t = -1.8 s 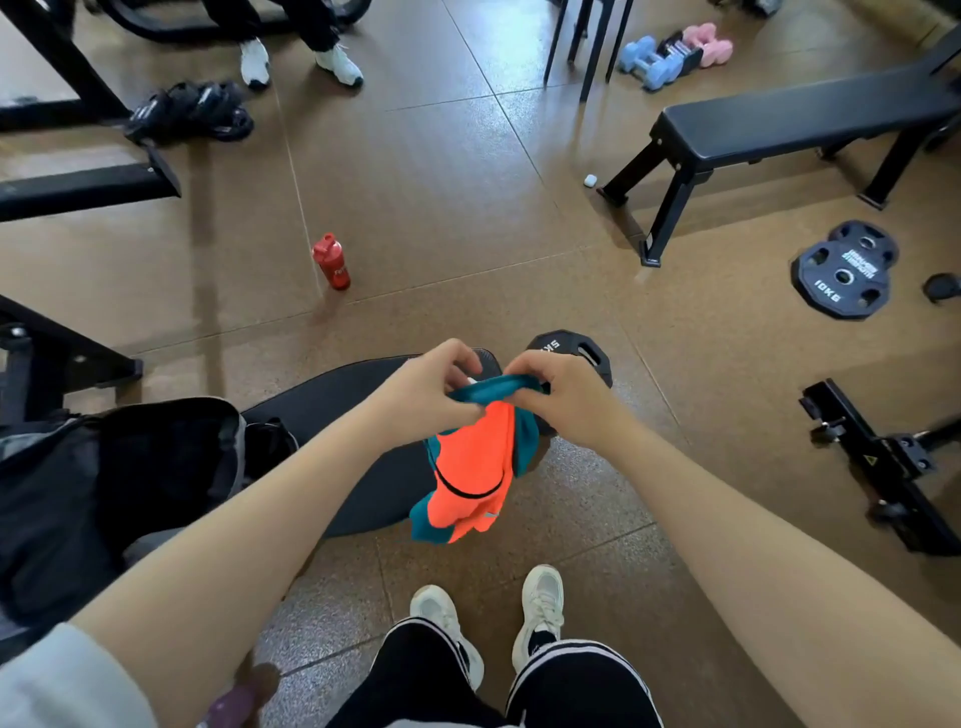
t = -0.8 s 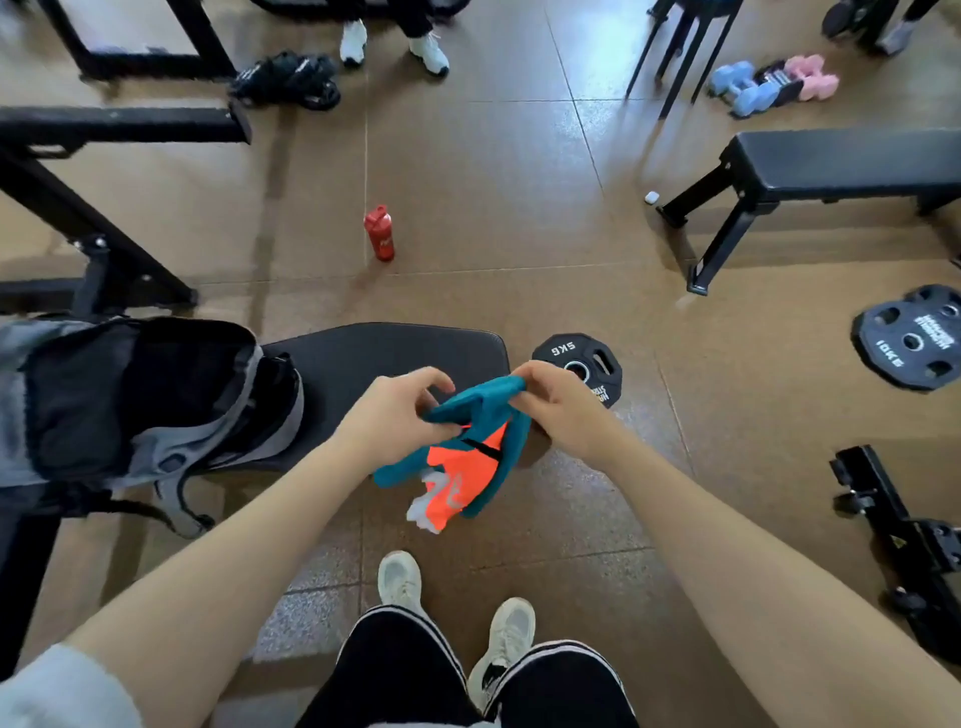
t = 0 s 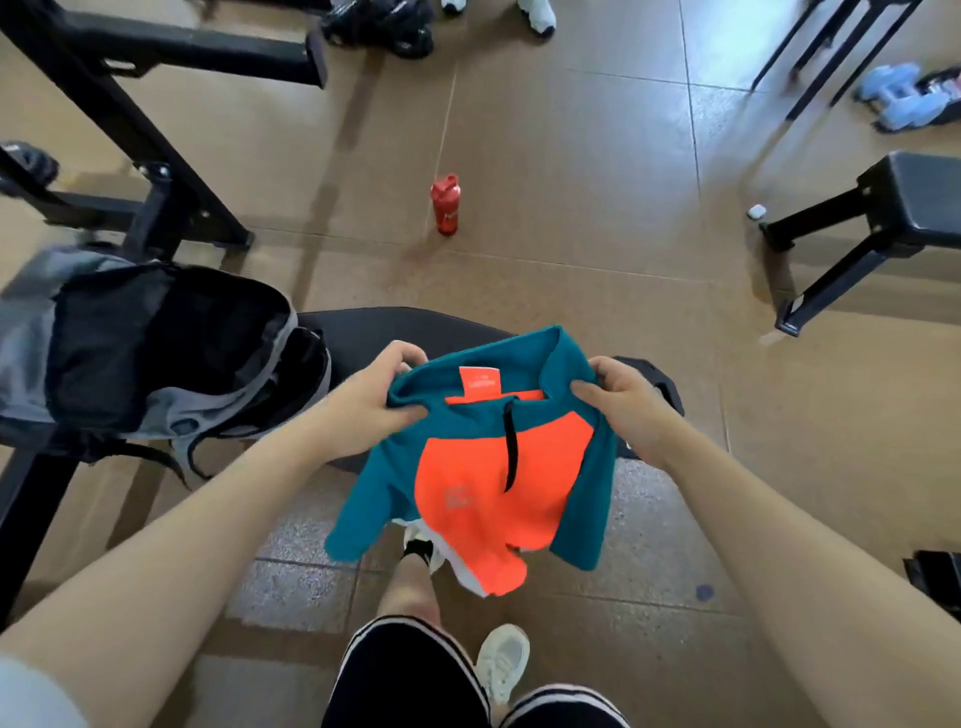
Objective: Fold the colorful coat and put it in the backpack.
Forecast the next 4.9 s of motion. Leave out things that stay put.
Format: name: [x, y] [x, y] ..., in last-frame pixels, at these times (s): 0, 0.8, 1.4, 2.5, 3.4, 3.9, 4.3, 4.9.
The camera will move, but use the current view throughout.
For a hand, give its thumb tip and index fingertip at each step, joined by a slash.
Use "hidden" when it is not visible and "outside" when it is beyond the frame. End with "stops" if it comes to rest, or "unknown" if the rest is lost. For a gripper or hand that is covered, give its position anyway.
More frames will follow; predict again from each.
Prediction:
orange and teal zip-neck coat: [488, 462] [462, 370] [462, 378] [442, 382] [462, 380] [469, 377] [470, 361] [457, 377]
left hand: [424, 410]/[429, 376] [426, 299]/[422, 293] [375, 412]/[361, 422] [475, 391]/[478, 372] [541, 398]/[524, 349] [538, 430]/[531, 358] [528, 329]/[533, 340] [524, 409]/[537, 398]
right hand: [569, 385]/[561, 380] [507, 313]/[510, 308] [421, 389]/[411, 367] [504, 398]/[532, 387] [562, 380]/[556, 386] [604, 349]/[600, 353] [512, 362]/[511, 357] [544, 457]/[556, 431]

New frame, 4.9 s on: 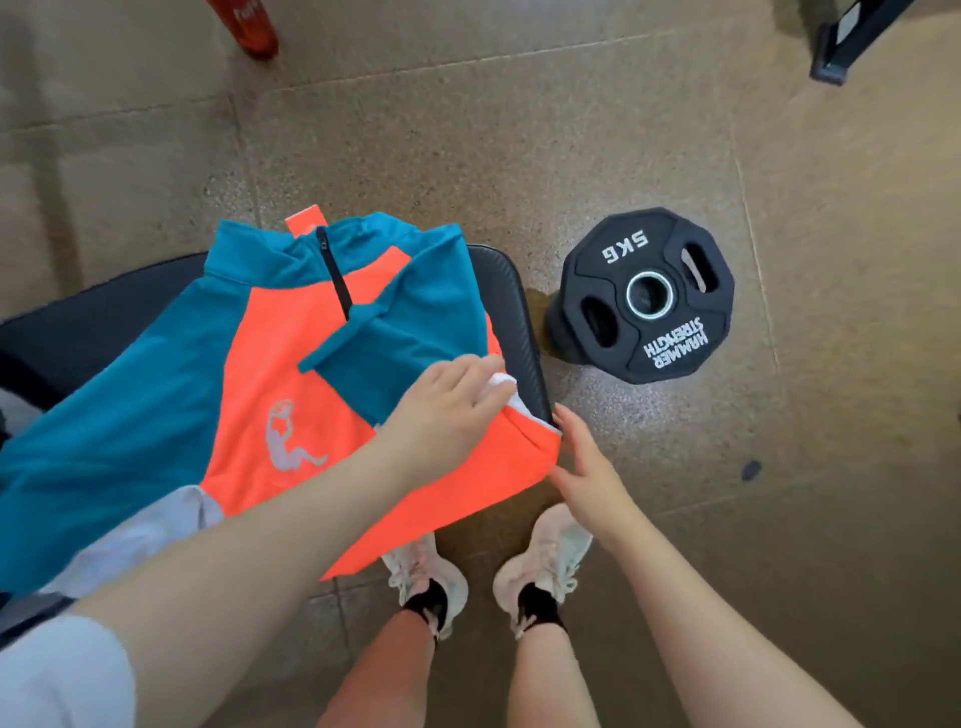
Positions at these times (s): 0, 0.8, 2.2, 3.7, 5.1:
orange and teal zip-neck coat: [333, 390] [375, 434] [359, 507] [362, 471] [345, 489]
left hand: [484, 406]/[504, 376] [333, 477]/[352, 473] [432, 520]/[442, 527] [489, 547]/[488, 532] [112, 566]/[125, 549]
right hand: [541, 463]/[549, 403] [502, 575]/[502, 544] [528, 499]/[530, 490] [482, 531]/[483, 533] [209, 540]/[201, 524]

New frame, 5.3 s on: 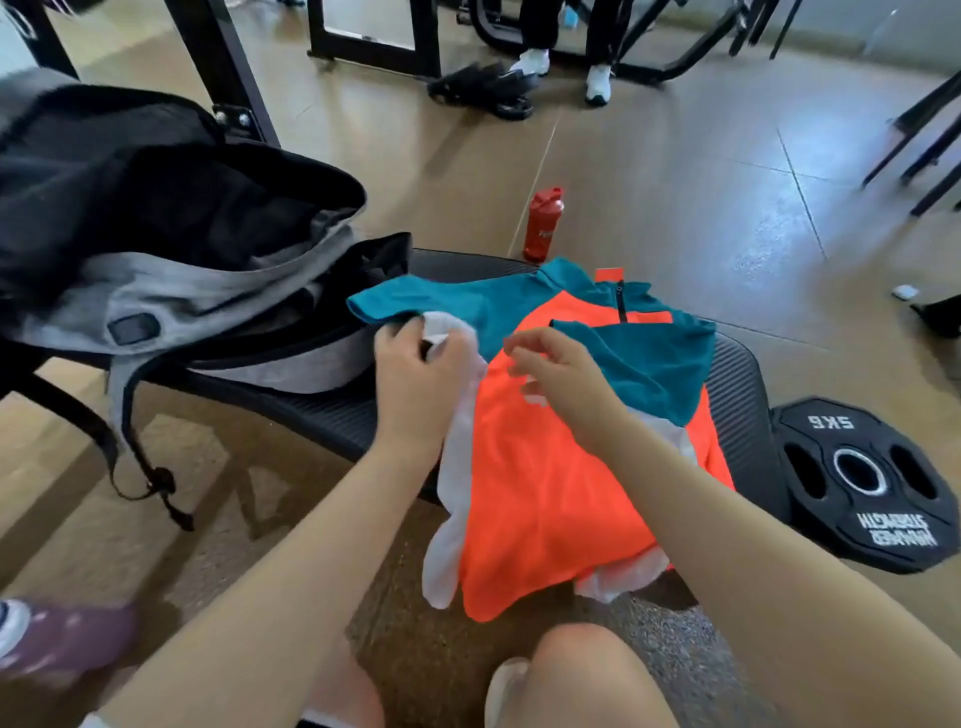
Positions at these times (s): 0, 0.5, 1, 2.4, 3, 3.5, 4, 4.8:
orange and teal zip-neck coat: [563, 428] [590, 427] [570, 421] [576, 454] [585, 460] [595, 460] [600, 467] [596, 442]
left hand: [455, 333]/[450, 349] [529, 361]/[529, 348] [514, 269]/[497, 262] [464, 545]/[454, 535] [494, 605]/[497, 594] [487, 570]/[487, 543] [475, 582]/[512, 592] [501, 612]/[496, 614]
right hand: [514, 355]/[500, 348] [574, 352]/[592, 323] [589, 290]/[598, 288] [504, 480]/[490, 467] [575, 506]/[578, 501] [483, 583]/[489, 577] [491, 614]/[489, 617] [627, 591]/[623, 581]

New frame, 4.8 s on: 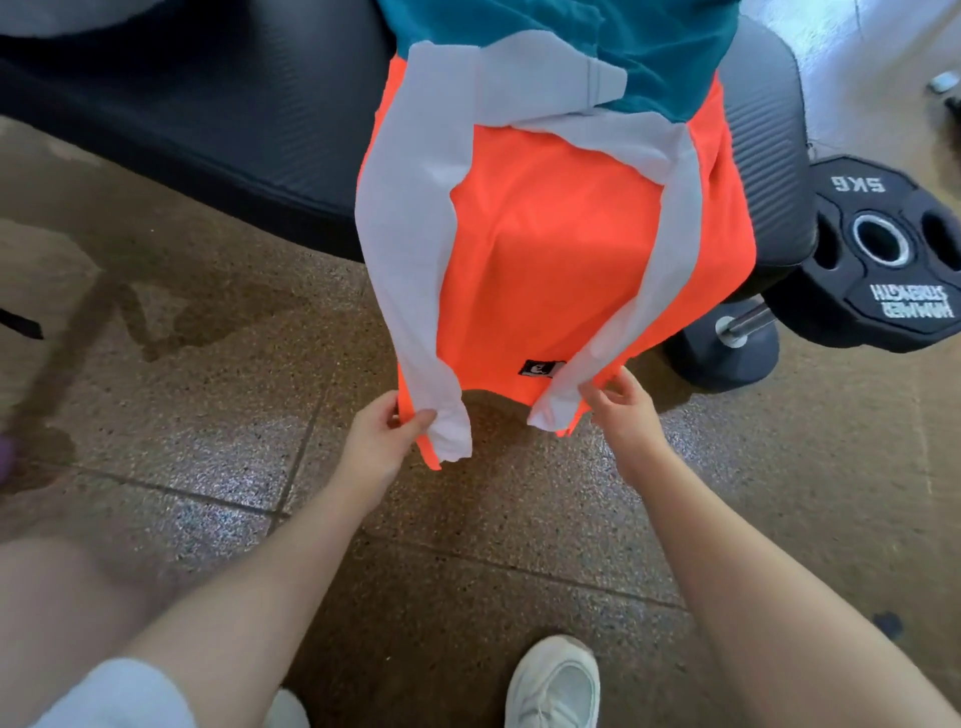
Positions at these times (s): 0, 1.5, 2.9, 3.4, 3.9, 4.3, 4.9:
orange and teal zip-neck coat: [556, 188] outside [582, 22] [576, 16] [571, 45] [577, 38] [581, 24]

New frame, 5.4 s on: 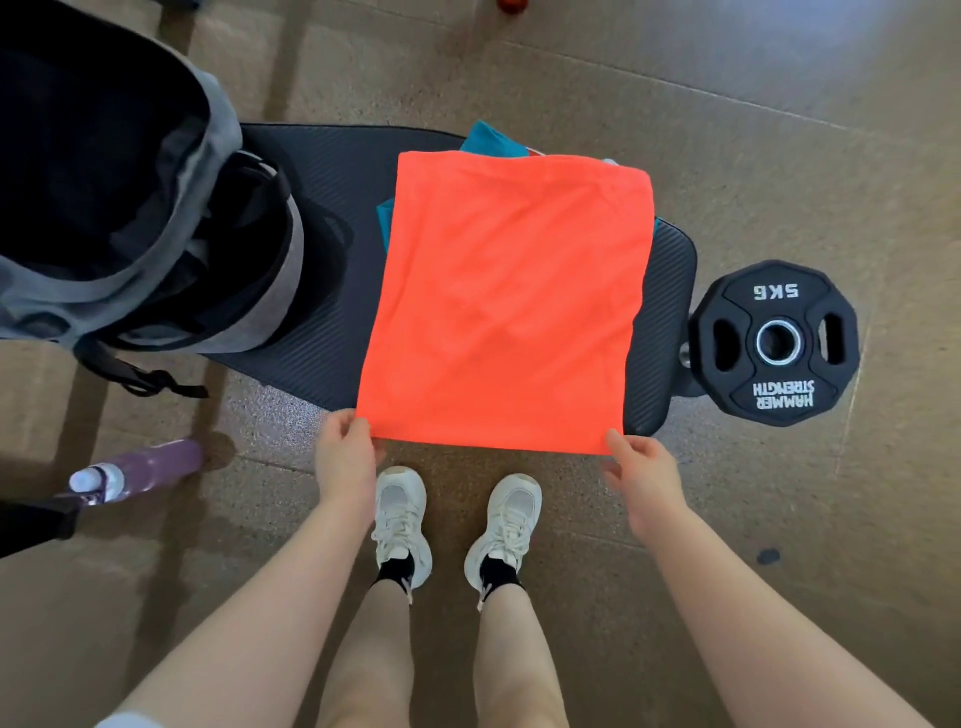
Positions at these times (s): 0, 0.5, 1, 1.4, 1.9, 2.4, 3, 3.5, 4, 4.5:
orange and teal zip-neck coat: [510, 300] [514, 326] [520, 367] [579, 339] [524, 716] [514, 304] [508, 270] [507, 286] [503, 261] [502, 272]
left hand: [367, 421]/[370, 411] [378, 433]/[376, 436] [342, 464]/[356, 456] [368, 396]/[375, 384] [104, 484]/[97, 527] [386, 150]/[385, 162] [399, 248]/[392, 241] [415, 284]/[392, 289] [359, 280]/[367, 286] [451, 366]/[431, 375]
right hand: [607, 429]/[607, 438] [595, 457]/[593, 459] [663, 512]/[652, 504] [766, 442]/[753, 421] outside [668, 195]/[662, 200] [633, 269]/[630, 270] [612, 328]/[626, 334] [638, 319]/[627, 318] [597, 338]/[587, 324]

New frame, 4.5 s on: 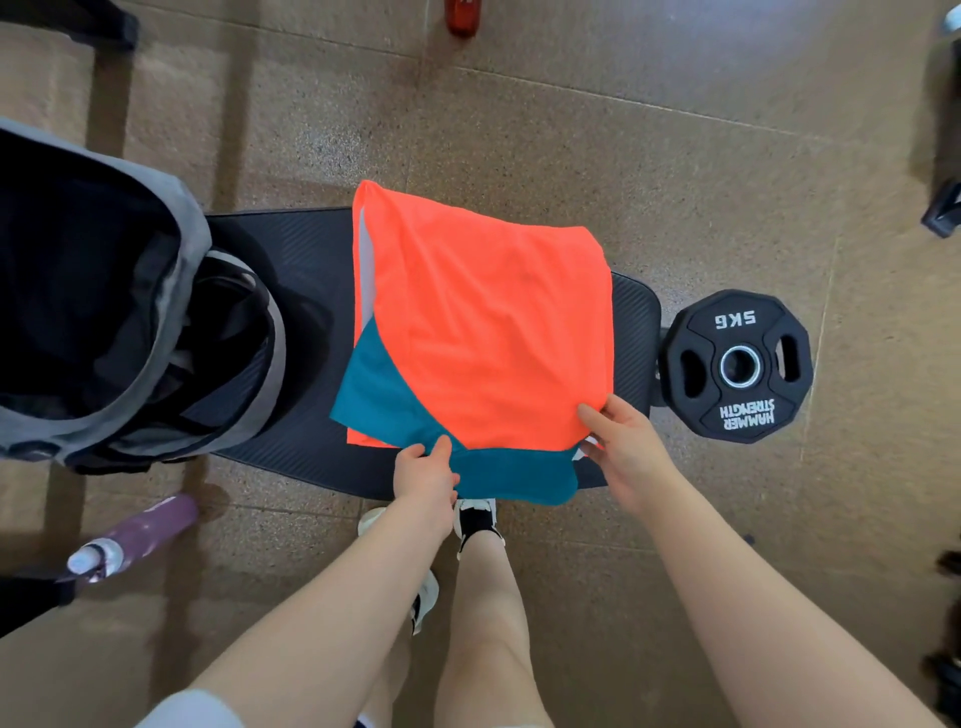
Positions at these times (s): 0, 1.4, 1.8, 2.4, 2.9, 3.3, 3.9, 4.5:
orange and teal zip-neck coat: [480, 345] [485, 335] [484, 335] [482, 340] [466, 414] [461, 413] [463, 392] [466, 389]
left hand: [441, 439]/[422, 442] [423, 440]/[412, 441] [457, 449]/[476, 401] [381, 409]/[328, 420] [347, 489]/[335, 491] [343, 405]/[332, 418] [401, 386]/[401, 347] [416, 354]/[410, 337]
right hand: [575, 408]/[565, 394] [589, 431]/[611, 408] [512, 473]/[513, 419] [572, 427]/[585, 441] [593, 509]/[622, 499] [600, 421]/[592, 434] [517, 353]/[527, 324] [530, 385]/[546, 347]

